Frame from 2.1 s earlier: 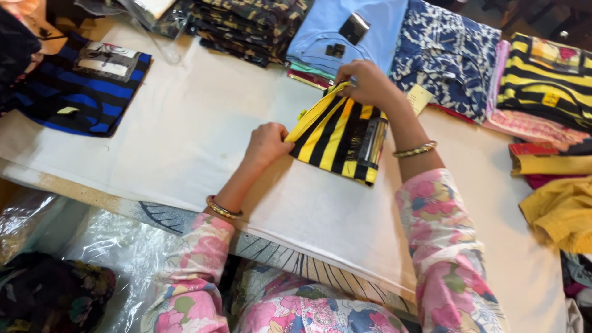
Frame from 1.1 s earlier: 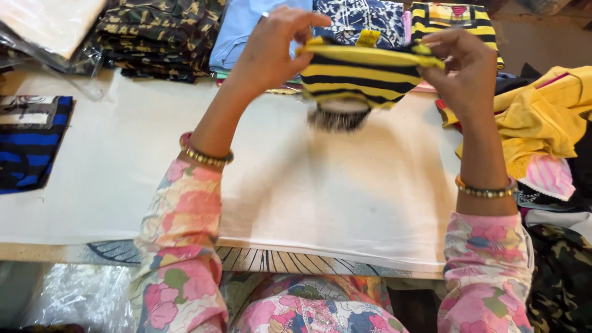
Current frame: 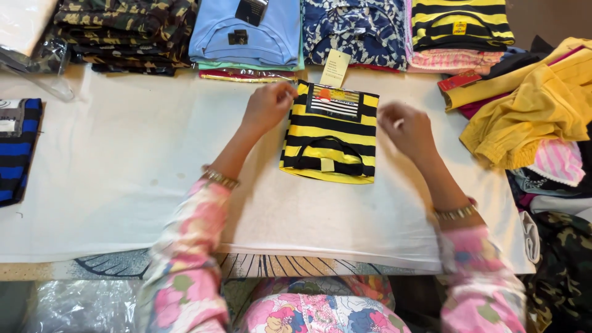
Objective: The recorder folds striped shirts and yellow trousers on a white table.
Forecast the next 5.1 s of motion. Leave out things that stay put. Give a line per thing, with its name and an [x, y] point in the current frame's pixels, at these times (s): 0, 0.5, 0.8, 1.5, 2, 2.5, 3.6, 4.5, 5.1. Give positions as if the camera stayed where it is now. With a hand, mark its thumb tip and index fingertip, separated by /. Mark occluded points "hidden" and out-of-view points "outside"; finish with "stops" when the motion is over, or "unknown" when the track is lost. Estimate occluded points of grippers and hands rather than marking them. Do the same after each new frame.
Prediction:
yellow and black striped shirt: [331, 132] [328, 133] [329, 135] [333, 132] [334, 125] [335, 122] outside outside outside
left hand: [291, 96]/[294, 94] [292, 85]/[297, 72] [318, 103]/[319, 82] [292, 175]/[296, 158] [298, 171]/[313, 155] [289, 152]/[300, 139] outside outside [416, 62]/[434, 30]
right hand: [381, 118]/[381, 111] [373, 103]/[376, 87] [346, 125]/[346, 98] [367, 179]/[363, 165] [374, 163]/[370, 159] [374, 160]/[375, 142] outside outside [475, 33]/[495, 1]

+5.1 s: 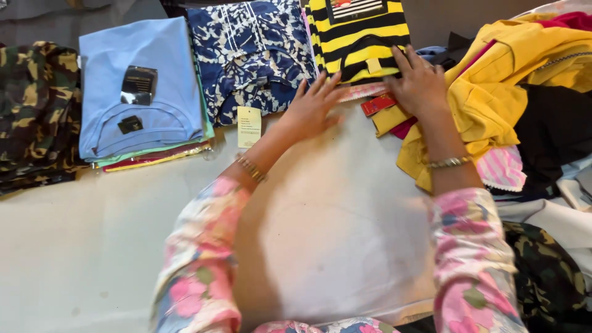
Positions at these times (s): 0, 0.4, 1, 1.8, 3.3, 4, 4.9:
yellow and black striped shirt: [359, 35] [363, 62] stops
yellow cargo trousers: [476, 116] [495, 162] [269, 252] [323, 182] [284, 196] [272, 183] [264, 195]
left hand: [338, 122]/[346, 88] [251, 253]/[257, 222] [216, 250]/[216, 204] [257, 278]/[253, 217] [166, 212]/[169, 202] [177, 217]/[166, 185] [139, 220]/[139, 192]
right hand: [388, 80]/[398, 46] [508, 166]/[524, 144] [251, 327]/[226, 299] [411, 158]/[397, 135] [382, 159]/[386, 156] [362, 158]/[364, 141] [385, 166]/[378, 161]

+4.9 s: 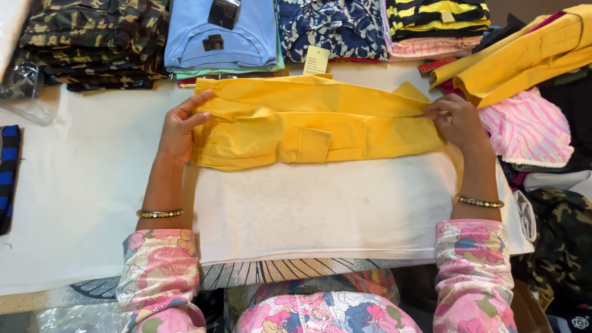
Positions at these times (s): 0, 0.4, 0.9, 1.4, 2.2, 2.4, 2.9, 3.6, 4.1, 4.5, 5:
yellow cargo trousers: [316, 122] [312, 125] [319, 121] [319, 121] [324, 119] [325, 121] [322, 123] [300, 114] [296, 117] [295, 114] [298, 111]
left hand: [210, 118]/[212, 94] [202, 112]/[198, 90] [212, 131]/[212, 109] [204, 123]/[204, 110] [228, 113]/[228, 110] [223, 109]/[224, 109] [205, 109]/[203, 106] [176, 145]/[183, 139] [142, 241]/[139, 235] [269, 120]/[270, 91] [188, 123]/[162, 103]
right hand: [433, 114]/[427, 108] [418, 126]/[426, 117] [439, 110]/[449, 106] [441, 110]/[451, 107] [441, 111]/[452, 108] [442, 111]/[452, 108] [448, 107]/[456, 104] [418, 130]/[415, 127] [441, 134]/[433, 130] [310, 129]/[305, 101] [406, 116]/[416, 97]

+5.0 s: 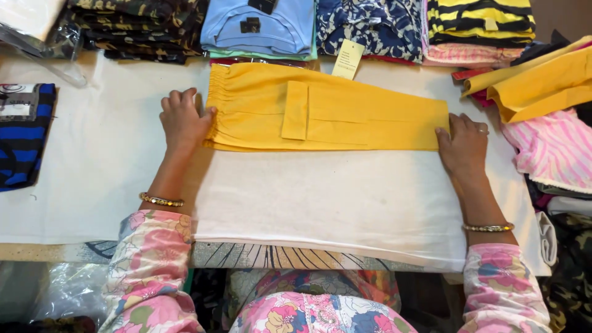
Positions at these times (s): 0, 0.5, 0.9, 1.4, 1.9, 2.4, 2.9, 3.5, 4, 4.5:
yellow cargo trousers: [326, 113] [319, 113] [325, 118] [327, 136] [332, 134] [335, 141] [340, 136] [299, 136] [302, 139] [294, 141]
left hand: [217, 111]/[195, 89] [226, 104]/[214, 93] [216, 108]/[217, 86] [295, 133]/[294, 102] [293, 125]/[282, 95] [270, 144]/[264, 113] [293, 134]/[289, 107] [320, 130]/[324, 115] [260, 104]/[256, 88] [231, 130]/[211, 131]
right hand: [437, 131]/[450, 113] [425, 132]/[445, 111] [442, 137]/[457, 110] [359, 142]/[365, 110] [385, 131]/[394, 98] [431, 140]/[451, 118] [442, 143]/[467, 118] [356, 139]/[362, 107] [327, 165]/[324, 131] [341, 150]/[339, 127]

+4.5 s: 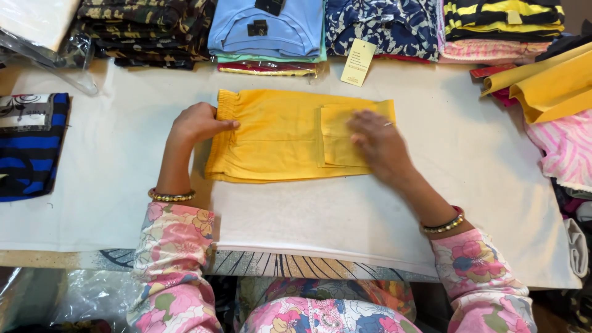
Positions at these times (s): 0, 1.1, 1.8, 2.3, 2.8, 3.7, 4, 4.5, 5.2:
yellow cargo trousers: [301, 135] [327, 132] [324, 133] [327, 134] [330, 125] [327, 119] [394, 77] outside outside
yellow trousers with drawstring: [555, 91] [555, 91] [555, 91] [555, 91] [555, 91] [555, 91] [555, 91] [555, 91] outside
left hand: [236, 125]/[217, 126] [295, 104]/[294, 91] [312, 132]/[315, 105] [297, 121]/[275, 97] [300, 120]/[292, 114] [299, 138]/[300, 99] [345, 116]/[360, 57] outside [419, 64]/[431, 34]
right hand: [349, 144]/[346, 121] [338, 136]/[346, 77] [325, 155]/[325, 117] [345, 133]/[350, 106] [356, 130]/[370, 95] [357, 143]/[355, 110] [420, 120]/[424, 82] outside outside

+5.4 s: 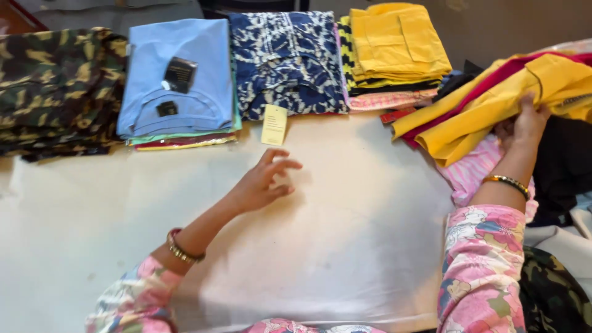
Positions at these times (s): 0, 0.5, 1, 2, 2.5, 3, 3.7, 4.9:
yellow trousers with drawstring: [513, 100] [532, 164] [221, 223] [258, 189] [255, 190] [278, 190] [289, 184] [290, 196]
left hand: [292, 188]/[298, 166] [227, 216]/[230, 196] [158, 200]/[176, 175] [145, 197]/[148, 192] [181, 213]/[166, 219] [201, 214]/[206, 183] [212, 211]/[231, 210] [209, 225]/[198, 200]
right hand: [526, 92]/[535, 92] [423, 149]/[421, 123] [251, 313]/[218, 284] [328, 185]/[309, 164] [345, 163]/[340, 159] [343, 172]/[335, 164] [221, 242]/[206, 241] [222, 206]/[218, 193]

